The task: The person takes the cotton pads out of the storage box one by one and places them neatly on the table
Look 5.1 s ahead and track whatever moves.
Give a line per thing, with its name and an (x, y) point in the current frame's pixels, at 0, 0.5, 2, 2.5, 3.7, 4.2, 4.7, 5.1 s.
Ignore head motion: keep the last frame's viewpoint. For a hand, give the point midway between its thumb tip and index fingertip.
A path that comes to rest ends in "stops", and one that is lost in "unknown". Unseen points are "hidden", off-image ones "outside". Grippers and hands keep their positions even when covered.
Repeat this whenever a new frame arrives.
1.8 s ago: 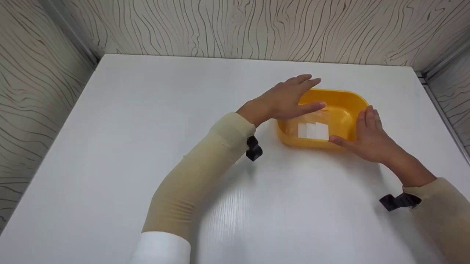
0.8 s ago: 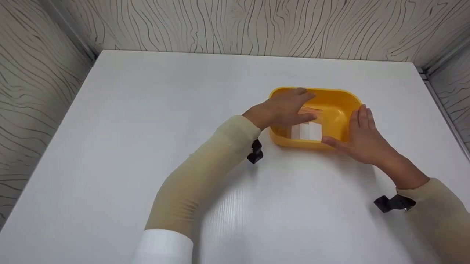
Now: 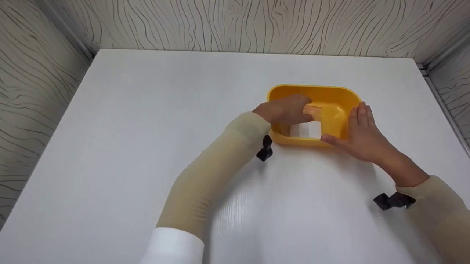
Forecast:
clear zip bag with white cotton pad: (311, 123) (311, 123) (315, 124) (314, 122) (319, 123) (322, 124) (321, 122) (321, 119)
left hand: (318, 119) (311, 125) (318, 128) (311, 137) (320, 128) (324, 129) (316, 131) (319, 126)

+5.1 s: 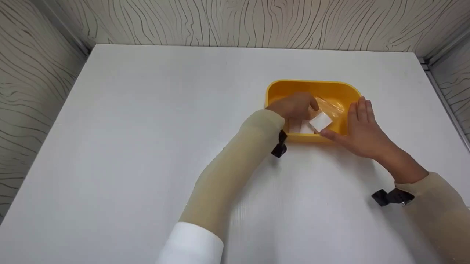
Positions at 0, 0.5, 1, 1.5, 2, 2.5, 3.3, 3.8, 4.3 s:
clear zip bag with white cotton pad: (321, 115) (319, 115) (310, 112) (312, 108) (312, 105) (311, 101) (307, 93) (300, 89) (287, 84)
left hand: (319, 122) (321, 119) (314, 115) (319, 113) (319, 111) (319, 104) (315, 95) (308, 90) (294, 86)

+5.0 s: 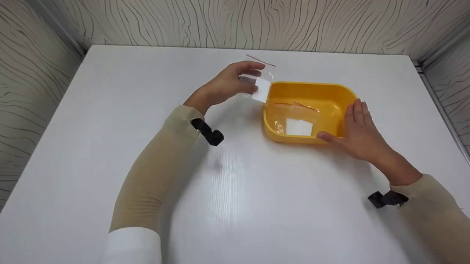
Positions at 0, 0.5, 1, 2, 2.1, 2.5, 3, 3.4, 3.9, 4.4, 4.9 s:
clear zip bag with white cotton pad: (260, 83) (239, 83) (219, 81) (183, 86) (181, 86) (170, 88) (158, 90) (149, 93) (139, 99) (130, 107) (131, 108)
left hand: (267, 85) (246, 86) (225, 85) (189, 90) (187, 90) (176, 92) (164, 93) (155, 96) (145, 102) (137, 109) (138, 109)

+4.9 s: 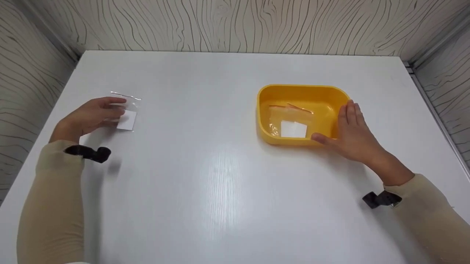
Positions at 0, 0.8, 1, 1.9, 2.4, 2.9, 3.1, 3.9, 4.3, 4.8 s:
left hand: (133, 114) (124, 109) (122, 108) (117, 97) (121, 94) (126, 92) (129, 92) (144, 91) (152, 90) (166, 90)

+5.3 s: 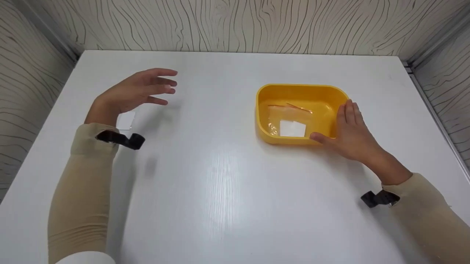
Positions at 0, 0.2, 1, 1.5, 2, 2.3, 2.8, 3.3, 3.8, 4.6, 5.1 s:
left hand: (180, 89) (186, 89) (207, 92) (217, 92) (238, 89) (250, 87) (270, 89) (287, 90) (301, 100) (300, 115) (299, 118)

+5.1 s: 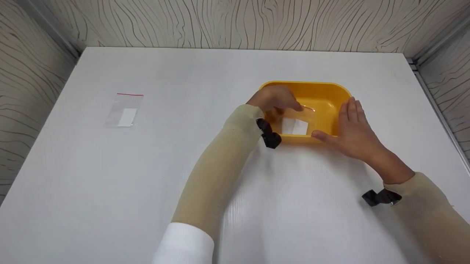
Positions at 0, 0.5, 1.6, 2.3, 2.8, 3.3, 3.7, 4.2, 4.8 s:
left hand: (302, 116) (302, 114) (307, 112) (305, 107) (311, 106) (305, 111) (307, 111) (306, 111) (303, 115)

